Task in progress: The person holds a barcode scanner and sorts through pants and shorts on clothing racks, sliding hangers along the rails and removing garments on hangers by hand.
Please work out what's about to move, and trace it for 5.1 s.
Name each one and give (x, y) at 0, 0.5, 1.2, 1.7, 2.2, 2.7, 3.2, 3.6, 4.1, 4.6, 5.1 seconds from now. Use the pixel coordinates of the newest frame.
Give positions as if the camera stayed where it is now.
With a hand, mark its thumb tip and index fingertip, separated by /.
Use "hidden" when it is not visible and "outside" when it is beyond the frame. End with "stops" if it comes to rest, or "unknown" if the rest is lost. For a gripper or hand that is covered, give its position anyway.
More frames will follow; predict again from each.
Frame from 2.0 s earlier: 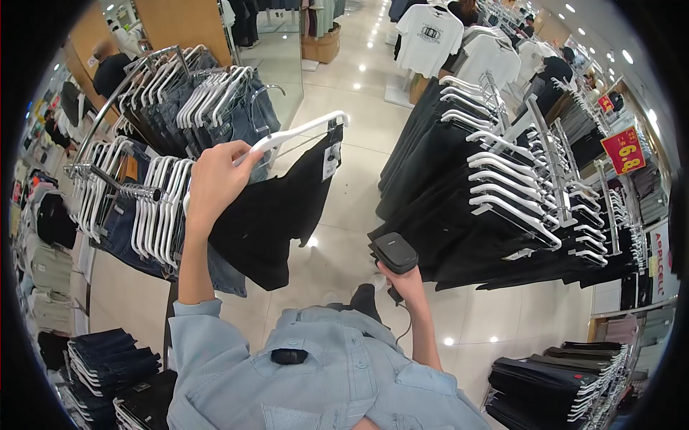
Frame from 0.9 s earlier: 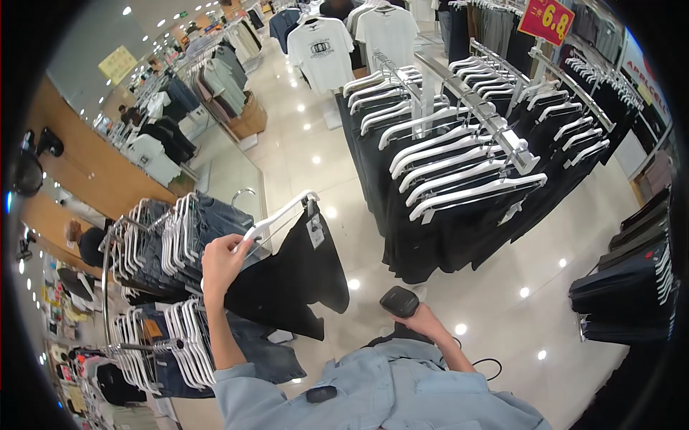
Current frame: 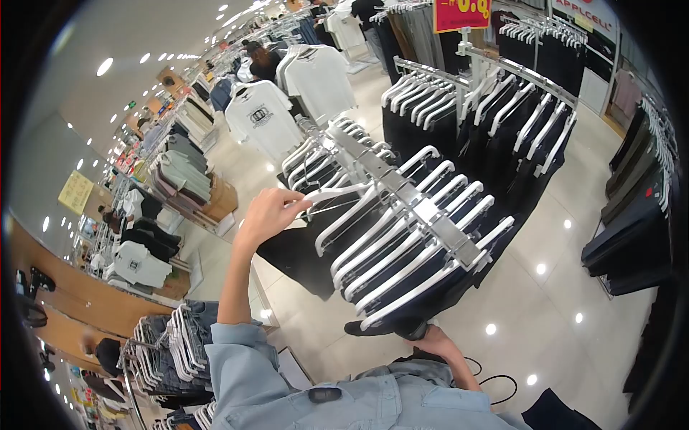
black barcode scanner: (413, 330) (430, 319) (422, 359) (416, 402) (415, 404) (466, 413) (519, 412) (547, 414) (556, 414) (566, 396) (573, 373)
black shorts on white hanger: (301, 247) (344, 202) (326, 208) (318, 264) hidden hidden hidden hidden hidden hidden hidden
left hand: (308, 203)/(303, 203) (348, 183)/(341, 185) (356, 201)/(361, 183) (405, 226)/(405, 194) (397, 210)/(402, 179) (399, 191)/(403, 179) (413, 199)/(419, 189) (451, 237)/(454, 224) (467, 244)/(460, 217) (469, 227)/(451, 206) (564, 164)/(562, 149)
right hand: (405, 341)/(414, 332) (420, 329)/(426, 318) (412, 374)/(421, 364) (401, 412)/(413, 405) (404, 416)/(414, 408) (454, 426)/(461, 418) (509, 424)/(513, 419) (535, 424)/(537, 422) (547, 423)/(549, 417) (558, 410)/(559, 404) (565, 389)/(567, 383)

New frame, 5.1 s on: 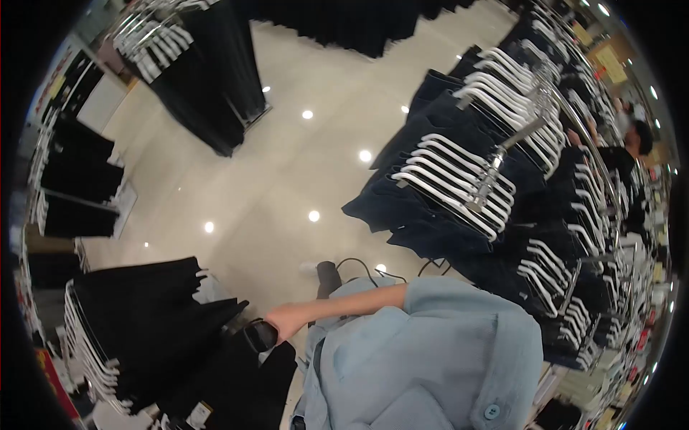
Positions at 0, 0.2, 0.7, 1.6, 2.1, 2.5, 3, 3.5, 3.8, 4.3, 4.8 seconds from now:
black barcode scanner: (259, 335) (261, 347) (280, 375) (306, 358) (302, 374) (294, 377) (283, 364) (254, 361) (246, 352) (223, 331) (214, 341)
left hand: (111, 393)/(104, 394) outside outside outside outside outside outside stops
right hand: (278, 345)/(275, 333) (278, 355)/(274, 343) (292, 385)/(287, 375) (309, 373)/(303, 362) (312, 386)/(314, 379) (304, 386)/(305, 381) (295, 373)/(297, 367) (268, 371)/(267, 365) (257, 362)/(257, 354) (237, 338)/(234, 333) (224, 350)/(227, 339)

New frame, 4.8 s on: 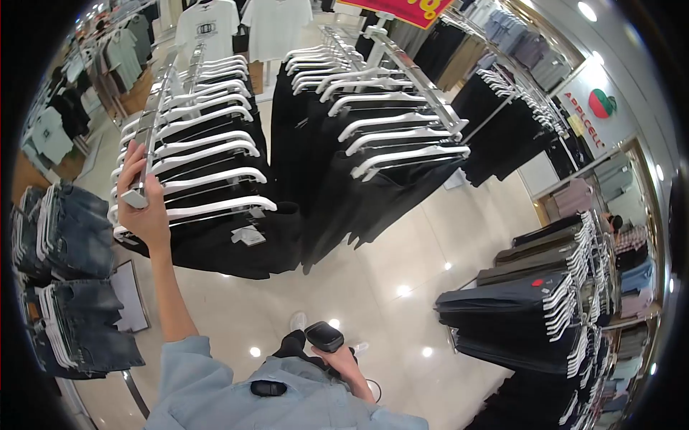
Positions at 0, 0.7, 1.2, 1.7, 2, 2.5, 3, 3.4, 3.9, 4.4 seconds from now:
black barcode scanner: (324, 338) (393, 329) (440, 325) (455, 322) (473, 305) (471, 266) (467, 245) (476, 235) (480, 232) (465, 230)
black wide shorts on white hanger: (382, 199) (382, 199) (382, 199) (382, 199) (390, 192) (396, 192) (410, 190) (424, 195) (433, 210) (446, 275)
left hand: (148, 174)/(145, 157) (149, 172)/(135, 160) (247, 200)/(192, 199) (451, 172)/(455, 145) (465, 147)/(440, 129) (457, 146)/(443, 158) (465, 138)/(451, 151) (474, 137)/(461, 151) (484, 161)/(479, 176) (513, 232)/(491, 251)
right hand: (312, 346)/(321, 355) (382, 342)/(387, 343) (434, 336)/(435, 338) (450, 332)/(450, 332) (466, 312)/(467, 316) (463, 274)/(464, 273) (459, 254)/(461, 254) (470, 243)/(471, 241) (474, 239)/(473, 237) (462, 241)/(461, 239)

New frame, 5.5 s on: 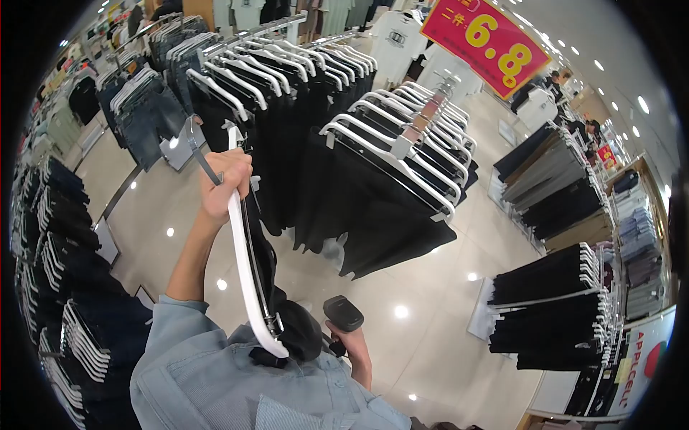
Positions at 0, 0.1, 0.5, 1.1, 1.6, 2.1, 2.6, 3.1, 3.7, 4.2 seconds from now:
black barcode scanner: (342, 314) (346, 315) (357, 319) (342, 350) (363, 328) (360, 320) (365, 330) (385, 352) (398, 375) (406, 380)
black wide shorts on white hanger: (264, 269) (273, 262) (302, 252) (366, 257) (369, 242) (373, 224) (368, 232) stops
left hand: (243, 167)/(234, 195) (257, 164)/(246, 190) (304, 150)/(286, 173) (401, 178)/(378, 188) (402, 169)/(382, 183) (396, 172)/(388, 167) (429, 149)/(422, 130) (429, 151)/(420, 143) (427, 156)/(415, 145) (427, 152)/(415, 140)
right hand: (327, 322)/(332, 323) (328, 322)/(333, 324) (338, 322)/(343, 324) (352, 327)/(355, 329) (346, 324)/(350, 328) (344, 317)/(347, 321) (350, 330)/(352, 335) (371, 353)/(371, 360) (384, 377)/(384, 381) (393, 382)/(393, 383)

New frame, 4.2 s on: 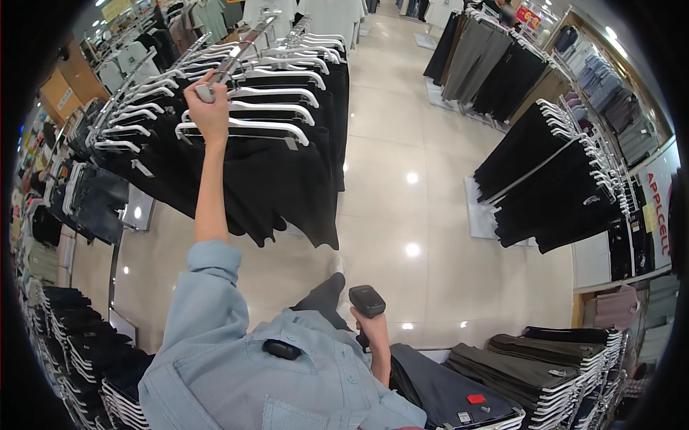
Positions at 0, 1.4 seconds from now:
black barcode scanner: (367, 302) (344, 176)
right hand: (351, 309)/(355, 311) (335, 188)/(340, 188)

